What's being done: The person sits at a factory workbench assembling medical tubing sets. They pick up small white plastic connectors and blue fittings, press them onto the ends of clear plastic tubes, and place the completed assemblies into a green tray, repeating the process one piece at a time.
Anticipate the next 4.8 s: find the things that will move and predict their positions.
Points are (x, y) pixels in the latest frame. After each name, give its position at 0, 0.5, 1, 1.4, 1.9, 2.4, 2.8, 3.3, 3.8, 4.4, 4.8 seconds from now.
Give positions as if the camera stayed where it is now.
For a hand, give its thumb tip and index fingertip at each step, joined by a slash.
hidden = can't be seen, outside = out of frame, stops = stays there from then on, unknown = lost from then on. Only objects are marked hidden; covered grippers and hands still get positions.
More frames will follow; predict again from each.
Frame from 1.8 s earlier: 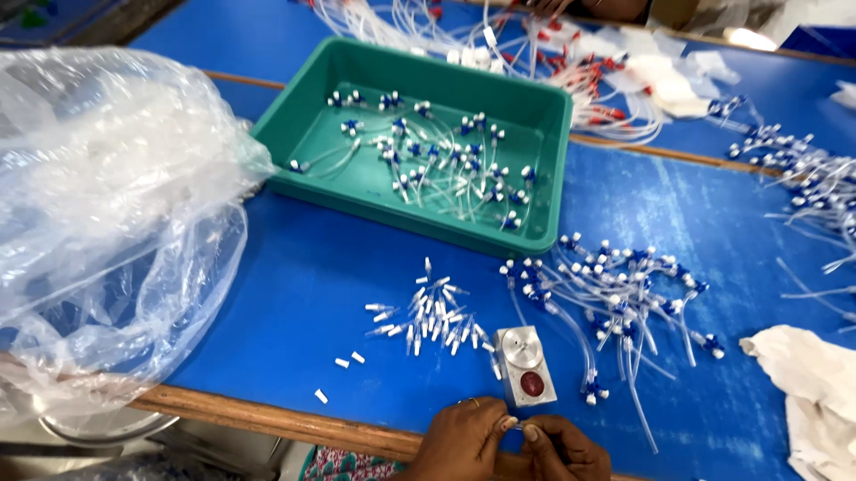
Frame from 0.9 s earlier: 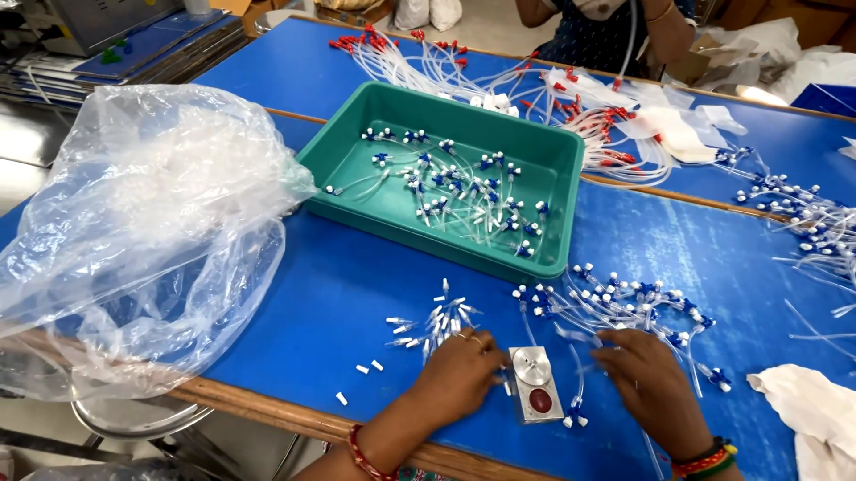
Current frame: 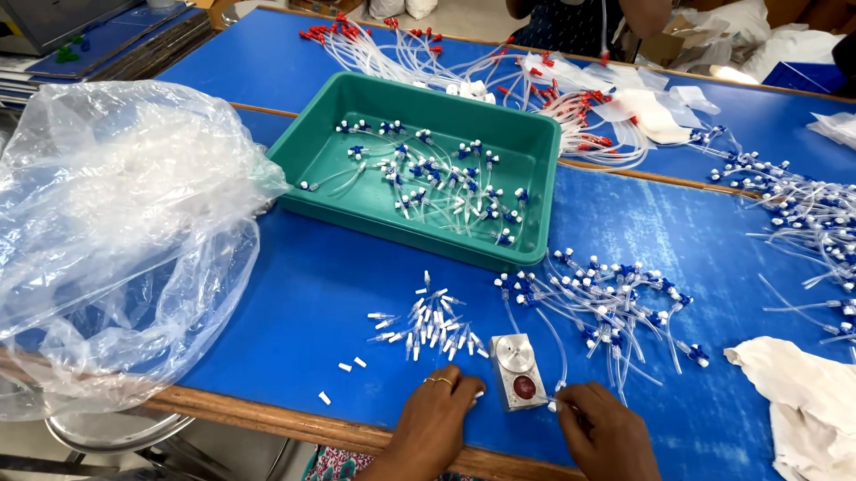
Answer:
clear tube with blue stopcock: (554, 405) (534, 429) (532, 435) (539, 438) (542, 436) (543, 438) (530, 433) (484, 248) (470, 254) stops
clear tube with blue stopcock: (560, 347) (560, 347) (560, 347) (560, 347) (560, 347) (560, 347) (560, 347) (560, 347) (562, 347) (540, 392) (530, 412)
small white connector: (479, 394) (496, 409) (517, 419) (522, 423) (519, 422) (520, 423) (517, 423) (521, 336) (524, 257) stops
small white connector: hidden hidden hidden hidden hidden hidden hidden hidden hidden (483, 386) (506, 404)
left hand: (462, 408)/(478, 389) (500, 399)/(506, 416) (509, 394)/(505, 420) (510, 397)/(505, 428) (509, 398)/(503, 425) (509, 398)/(502, 427) (511, 403)/(502, 423) (457, 256)/(459, 260) (470, 348)/(468, 341) (484, 382)/(481, 395) (498, 385)/(496, 407)
right hand: (559, 409)/(556, 398) (547, 429)/(541, 427) (536, 435)/(532, 431) (547, 432)/(542, 430) (551, 433)/(547, 433) (554, 436)/(548, 434) (540, 431)/(535, 428) (585, 323)/(584, 310) (567, 347)/(568, 347) (541, 399)/(540, 392) (539, 416)/(537, 411)

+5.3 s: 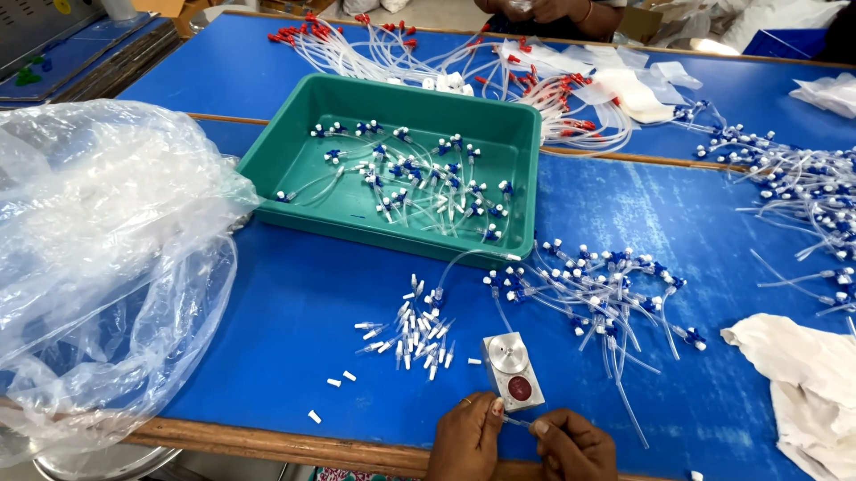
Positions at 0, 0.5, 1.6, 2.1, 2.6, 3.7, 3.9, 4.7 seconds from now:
clear tube with blue stopcock: (622, 387) (622, 387) (622, 387) (622, 387) (610, 355) (533, 426) (534, 430) (542, 431)
left hand: (499, 398)/(499, 410) (502, 400)/(499, 417) (455, 278)/(441, 276) (448, 257)/(424, 236) (469, 344)/(460, 329) (485, 393)/(491, 398) (503, 405)/(493, 433) (505, 410)/(513, 417)
right hand: (543, 424)/(538, 427) (540, 428)/(536, 430) (587, 408)/(565, 395) (624, 408)/(605, 393) (606, 389)/(590, 377) (543, 426)/(539, 415) (535, 432)/(537, 430) (546, 437)/(545, 440)

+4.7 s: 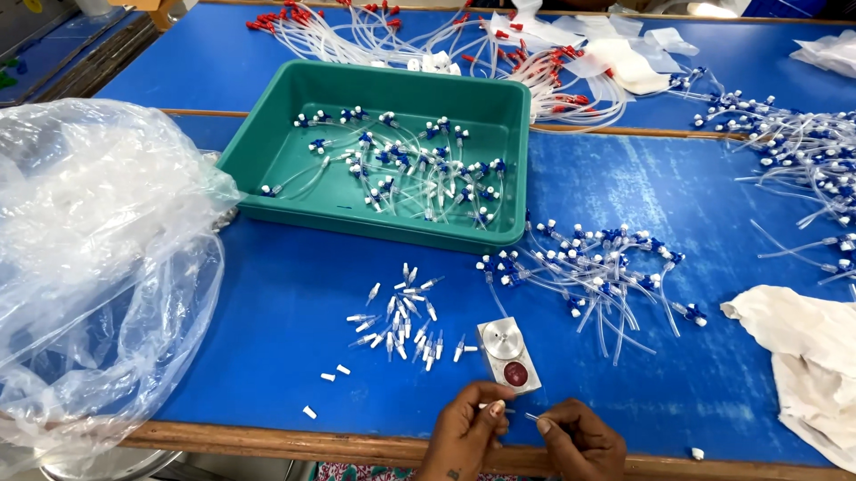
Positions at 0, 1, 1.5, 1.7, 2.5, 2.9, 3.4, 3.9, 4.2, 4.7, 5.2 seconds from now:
clear tube with blue stopcock: (536, 418) (533, 415) (526, 426) (555, 409) hidden hidden hidden hidden hidden hidden hidden
clear tube with blue stopcock: hidden hidden hidden hidden hidden hidden (586, 313) (532, 380) (532, 379) (510, 407) (515, 411)
small white connector: (492, 408) (511, 412) (515, 421) hidden hidden hidden hidden hidden hidden hidden hidden
small white connector: hidden hidden hidden hidden hidden (422, 324) (473, 389) (486, 400) (488, 401) (496, 408) (497, 411)
left hand: (500, 398)/(509, 404) (500, 398)/(492, 411) (515, 414)/(500, 422) (486, 360)/(478, 372) (379, 295)/(371, 284) (426, 330)/(423, 320) (476, 387)/(484, 386) (482, 391)/(483, 417) (481, 388)/(477, 418) (483, 389)/(481, 419) (488, 393)/(490, 413)
right hand: (544, 422)/(543, 424) (540, 422)/(539, 421) (532, 428)/(532, 430) (568, 411)/(563, 399) (604, 350)/(585, 336) (590, 379)/(572, 340) (617, 307)/(607, 295) (536, 390)/(536, 381) (539, 389)/(537, 386) (520, 409)/(515, 411) (525, 412)/(520, 412)

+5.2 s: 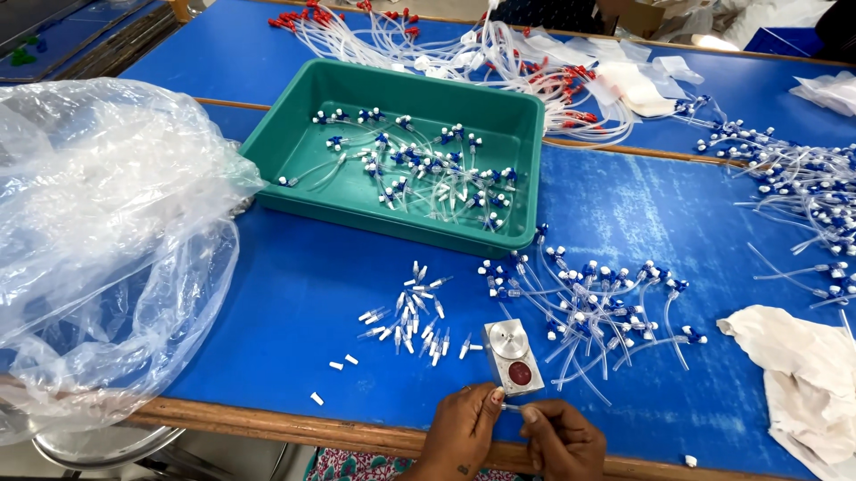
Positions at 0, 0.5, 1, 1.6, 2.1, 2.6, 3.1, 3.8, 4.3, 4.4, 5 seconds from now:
clear tube with blue stopcock: (522, 409) (524, 407) (523, 414) (478, 223) hidden hidden hidden hidden hidden hidden hidden
clear tube with blue stopcock: hidden hidden hidden hidden (580, 372) (611, 343) (537, 381) (521, 413) (526, 418) stops
small white connector: (507, 406) (510, 405) (512, 411) (424, 243) hidden hidden hidden hidden hidden hidden hidden
small white connector: hidden hidden hidden hidden hidden (404, 309) (483, 392) (505, 410) (507, 412) (506, 411) (511, 419)
left hand: (499, 387)/(499, 408) (500, 386)/(494, 415) (508, 393)/(501, 411) (409, 246)/(431, 256) (375, 307)/(377, 297) (403, 318)/(401, 315) (490, 394)/(499, 392) (496, 391)/(490, 421) (499, 392)/(490, 422) (499, 392)/(492, 420) (505, 398)/(497, 421)
right hand: (531, 411)/(525, 411) (538, 404)/(530, 411) (534, 414)/(528, 417) (642, 360)/(632, 345) (607, 392)/(577, 371) (663, 332)/(665, 320) (544, 394)/(540, 381) (534, 416)/(529, 416) (538, 420)/(535, 421) (535, 424)/(532, 425) (527, 424)/(522, 422)

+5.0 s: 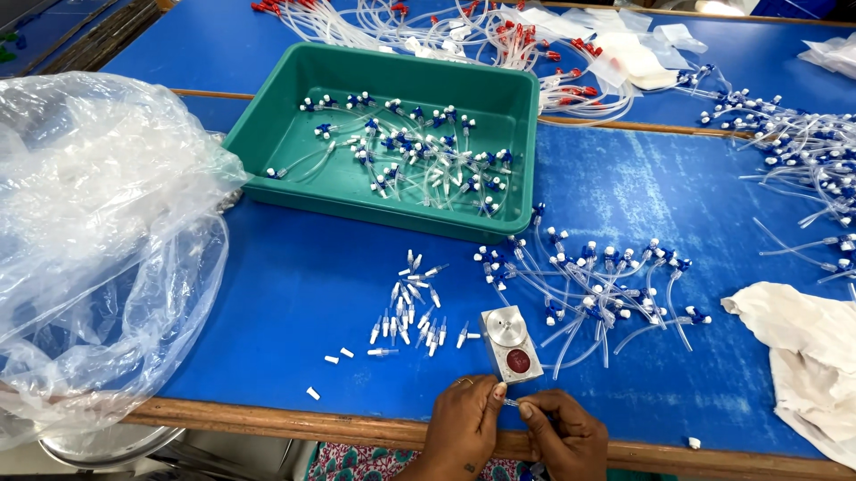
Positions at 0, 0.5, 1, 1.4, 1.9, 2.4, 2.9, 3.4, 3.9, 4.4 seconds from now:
clear tube with blue stopcock: (519, 404) (476, 263) hidden hidden hidden hidden hidden hidden hidden hidden
clear tube with blue stopcock: hidden hidden (568, 346) (579, 323) (542, 365) (542, 370) (530, 386) (530, 389) (525, 394) (523, 396)
small white connector: (508, 402) (429, 274) hidden hidden hidden hidden hidden hidden hidden hidden
small white connector: (380, 351) (395, 352) (410, 353) (422, 354) (491, 384) (477, 380) (503, 382) (507, 385) (509, 390) (511, 395)
left hand: (502, 382)/(495, 404) (424, 283)/(448, 310) (402, 344)/(394, 327) (429, 356)/(420, 350) (493, 378)/(483, 380) (491, 373)/(485, 381) (493, 375)/(495, 380) (496, 377)/(495, 383) (499, 380)/(497, 386) (506, 387)/(504, 392)
right hand: (526, 406)/(521, 404) (622, 367)/(612, 344) (592, 367)/(580, 343) (607, 340)/(598, 329) (544, 371)/(541, 360) (550, 378)/(539, 369) (544, 388)/(535, 388) (544, 393)/(535, 394) (540, 395)/(529, 396) (535, 400)/(527, 400)

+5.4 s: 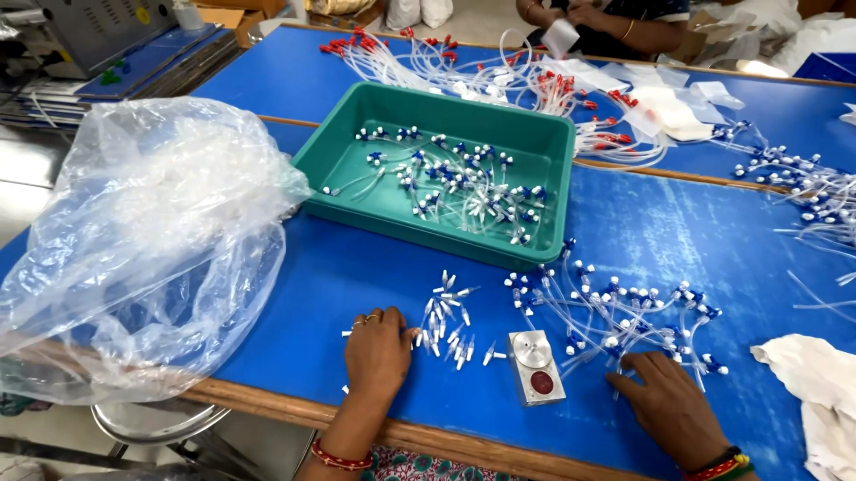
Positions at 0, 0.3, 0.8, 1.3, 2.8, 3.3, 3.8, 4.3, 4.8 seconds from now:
clear tube with blue stopcock: (619, 363) (611, 362) (605, 327) (575, 383) (536, 424) (523, 421) (524, 242) hidden hidden
clear tube with blue stopcock: hidden hidden hidden hidden (644, 358) (644, 358) (644, 358) (612, 366) (581, 373)
small white connector: hidden hidden hidden (423, 369) (507, 408) (514, 415) (473, 265) hidden hidden
left hand: (413, 329)/(399, 323) (420, 343)/(401, 339) (423, 354)/(410, 355) (425, 372)/(417, 358) (498, 389)/(495, 422) (514, 402)/(501, 422) (447, 266)/(467, 272) (354, 312)/(352, 304) (413, 361)/(413, 341)
right hand: (635, 391)/(605, 365) (624, 382)/(601, 360) (623, 347)/(608, 328) (606, 375)/(602, 364) (546, 424)/(541, 424) (534, 426)/(530, 425) (658, 375)/(651, 358) (614, 373)/(613, 364) (594, 374)/(593, 361)

